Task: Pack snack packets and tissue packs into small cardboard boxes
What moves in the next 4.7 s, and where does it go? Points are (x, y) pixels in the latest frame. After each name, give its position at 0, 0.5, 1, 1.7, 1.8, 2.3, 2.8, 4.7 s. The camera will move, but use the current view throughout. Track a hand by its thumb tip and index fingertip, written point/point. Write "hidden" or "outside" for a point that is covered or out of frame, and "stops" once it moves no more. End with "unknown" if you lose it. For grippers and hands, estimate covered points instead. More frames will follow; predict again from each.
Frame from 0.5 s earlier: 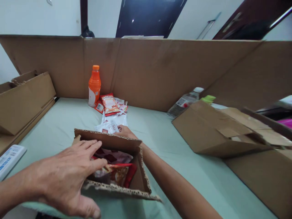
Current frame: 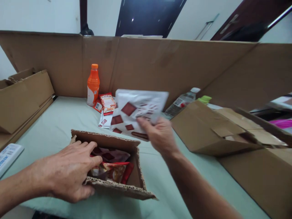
long taped cardboard box: (112, 165) (109, 168) (107, 170) (104, 164) (102, 164) (99, 165) (141, 177) hidden
white meat snack packet with brown squares: (137, 114) (104, 158) (95, 162) (99, 160) (99, 160) hidden hidden hidden
right hand: (134, 119)/(132, 118) (122, 162)/(115, 165) (103, 165)/(95, 163) (133, 155)/(125, 152) (138, 148)/(132, 133) (121, 196)/(113, 160) (159, 212)/(156, 174) (67, 183)/(64, 161)

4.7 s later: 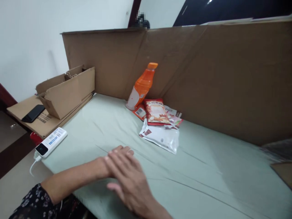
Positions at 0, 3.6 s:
red snack packet with barcode: (141, 112) (185, 84)
right hand: (109, 182)/(106, 158) (197, 95)/(189, 97)

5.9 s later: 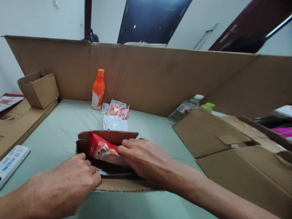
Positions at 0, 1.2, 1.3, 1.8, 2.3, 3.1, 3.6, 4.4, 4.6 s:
medium taped cardboard box: (112, 163) hidden hidden hidden (115, 166) (118, 165) (114, 158) (190, 163) (193, 153)
red and cream snack packet: (106, 151) (109, 161) (109, 161) (109, 161) (109, 161) (109, 161) hidden hidden hidden
white packet with dark red label: (115, 124) (117, 130) (151, 100) (104, 148) (97, 151) (106, 152) hidden hidden hidden
right hand: (124, 155)/(122, 161) (122, 128)/(122, 127) (146, 110)/(138, 111) (125, 155)/(118, 159) (103, 158)/(105, 159) (133, 161)/(127, 165) (128, 194)/(116, 152) (187, 191)/(178, 162) (195, 169)/(192, 150)

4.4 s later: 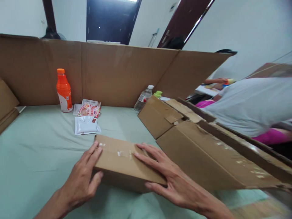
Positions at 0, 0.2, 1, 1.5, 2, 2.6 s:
medium taped cardboard box: (125, 163) (141, 145) (130, 120) stops
small open cardboard box: (6, 97) (6, 97) (6, 97) (6, 97) (6, 97) outside
left hand: (96, 169)/(102, 148) (116, 139)/(118, 124) (63, 168)/(68, 155) (30, 142)/(29, 136) unknown
right hand: (145, 181)/(134, 155) (151, 155)/(147, 138) (113, 139)/(114, 133) (78, 152)/(73, 138) (26, 157)/(26, 144) (65, 151)/(63, 147)

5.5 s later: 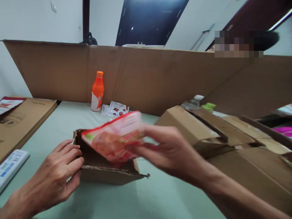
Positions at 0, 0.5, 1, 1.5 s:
small open cardboard box: (107, 161) (114, 160) (119, 162) (118, 161)
pink snack packet: (116, 137) (114, 152) (112, 166) (112, 166)
white packet with dark red label: (118, 130) (118, 130) (118, 130) (141, 114)
left hand: (78, 165)/(85, 168) (90, 170)/(89, 166) (89, 174)/(88, 182) (90, 176)/(89, 180)
right hand: (129, 141)/(133, 145) (103, 162)/(105, 167) (128, 117)/(125, 114) (139, 119)/(142, 120)

